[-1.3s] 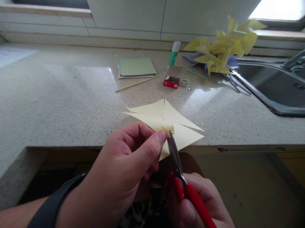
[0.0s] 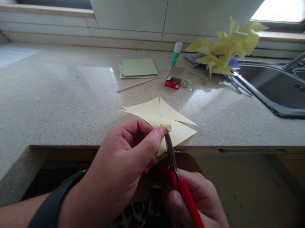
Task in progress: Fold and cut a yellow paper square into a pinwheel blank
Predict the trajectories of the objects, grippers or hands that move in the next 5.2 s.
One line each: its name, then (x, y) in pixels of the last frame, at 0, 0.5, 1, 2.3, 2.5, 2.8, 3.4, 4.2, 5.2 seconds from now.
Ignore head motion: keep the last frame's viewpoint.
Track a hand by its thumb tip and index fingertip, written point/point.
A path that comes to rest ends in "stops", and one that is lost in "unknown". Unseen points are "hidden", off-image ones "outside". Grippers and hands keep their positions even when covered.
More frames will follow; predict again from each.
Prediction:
yellow paper square with diagonal cuts: (161, 119) (166, 122) (166, 121) (169, 119) (170, 119) (168, 111) (166, 115) (169, 112) (179, 109)
red-handled scissors: (178, 177) hidden hidden (231, 157) (257, 158) (221, 147) (216, 146) (207, 137) (206, 139)
left hand: (169, 128)/(158, 147) (171, 131)/(160, 145) (172, 132)/(160, 148) (171, 133)/(163, 144) (171, 135)/(162, 145) (173, 134)/(165, 145) (171, 133)/(162, 144) (172, 139)/(169, 146) (171, 138)/(167, 146)

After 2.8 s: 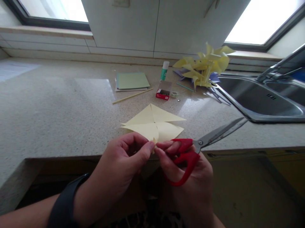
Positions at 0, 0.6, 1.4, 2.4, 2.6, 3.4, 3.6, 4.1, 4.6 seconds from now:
yellow paper square with diagonal cuts: (154, 123) (153, 126) (155, 123) (163, 121) (163, 121) (163, 136) (169, 151) (169, 136) (165, 133)
red-handled scissors: (193, 151) (190, 151) (184, 144) (185, 145) (184, 147) (220, 159) (220, 160) (215, 161) (211, 161)
left hand: (158, 142)/(152, 152) (156, 141)/(150, 151) (158, 146)/(156, 153) (157, 145)/(154, 152) (156, 143)/(154, 148) (151, 150)/(155, 148) (150, 155)/(158, 148) (146, 128)/(156, 135) (155, 149)/(158, 147)
right hand: (157, 150)/(169, 153) (157, 152)/(166, 157) (161, 147)/(167, 156) (158, 157)/(168, 157) (158, 155)/(166, 158) (203, 154)/(197, 160) (196, 160)/(199, 168) (190, 157)/(195, 162) (185, 152)/(190, 162)

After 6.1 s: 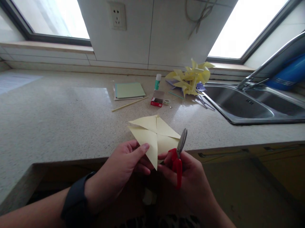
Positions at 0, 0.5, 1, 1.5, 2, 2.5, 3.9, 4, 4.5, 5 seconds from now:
red-handled scissors: (178, 159) (177, 155) (177, 153) (178, 151) (179, 151) (179, 152) (178, 150) stops
left hand: (154, 145)/(154, 151) (161, 154)/(158, 150) (161, 157)/(159, 149) (158, 151)/(158, 155) (163, 161)/(162, 162) (161, 161)/(159, 163) (162, 157)/(159, 167) (162, 157)/(159, 167) (160, 157)/(159, 169) (163, 159)/(160, 169)
right hand: (158, 166)/(165, 166) (156, 167)/(164, 164) (154, 168)/(163, 161) (156, 159)/(164, 160) (158, 159)/(165, 160) (157, 164)/(164, 161) (158, 157)/(163, 162) stops

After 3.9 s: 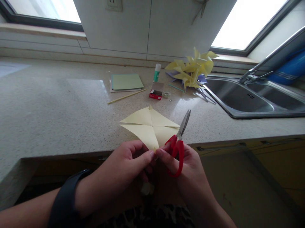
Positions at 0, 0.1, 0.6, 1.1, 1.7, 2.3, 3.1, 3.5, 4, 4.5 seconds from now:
yellow paper square with diagonal cuts: (152, 126) (152, 126) (152, 126) (153, 126) (156, 126) (155, 127) (147, 121) (148, 122) (151, 124) (150, 124)
red-handled scissors: (178, 143) (178, 143) (179, 141) (180, 143) (179, 144) (179, 145) (172, 175) (170, 177) stops
left hand: (161, 151)/(157, 161) (161, 151)/(157, 161) (159, 151)/(158, 163) (161, 153)/(158, 163) (159, 151)/(156, 163) (160, 150)/(156, 164) (152, 138)/(150, 150) (152, 139)/(149, 151) stops
right hand: (157, 151)/(162, 156) (158, 150)/(163, 156) (158, 151)/(163, 154) (157, 149)/(164, 155) (158, 151)/(162, 157) (156, 155)/(164, 159) (166, 190)/(167, 194) (164, 186)/(168, 196) (166, 189)/(170, 202) (163, 188)/(171, 202)

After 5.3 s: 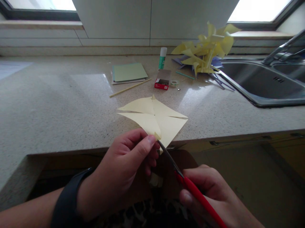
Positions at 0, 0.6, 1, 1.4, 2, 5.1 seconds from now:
yellow paper square with diagonal cuts: (154, 117) (148, 115) (149, 114) (149, 116) (149, 117) (167, 134)
red-handled scissors: (184, 179) (180, 181) (170, 181) (169, 180) (168, 180) hidden
left hand: (159, 136)/(158, 151) (156, 130)/(154, 149) (157, 129)/(154, 149) (157, 130)/(152, 149) (156, 132)/(153, 151) (153, 151)/(145, 162)
right hand: (175, 206)/(193, 210) (168, 195)/(175, 210) (156, 194)/(168, 209) (155, 198)/(164, 210) (153, 195)/(169, 210) unknown

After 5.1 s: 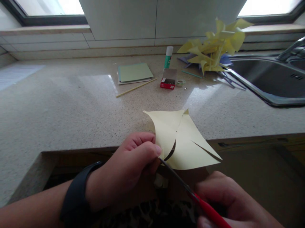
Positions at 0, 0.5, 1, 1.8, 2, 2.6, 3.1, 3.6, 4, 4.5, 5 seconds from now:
yellow paper square with diagonal cuts: (177, 135) (176, 136) (173, 127) (163, 123) (165, 123) (166, 121) (172, 124) (172, 126) (172, 125) (168, 123) (157, 125)
red-handled scissors: hidden hidden (226, 175) (209, 146) (212, 147) (209, 148) (224, 143) (235, 142) (235, 148) (221, 158) (205, 162)
left hand: (162, 151)/(154, 163) (163, 152)/(152, 166) (170, 146)/(162, 162) (178, 156)/(184, 158) (181, 157)/(187, 155) (182, 156)/(179, 148) (167, 148)/(166, 151) (160, 145)/(160, 153) (157, 139)/(155, 148) (154, 126)/(162, 152) (171, 148)/(169, 174)

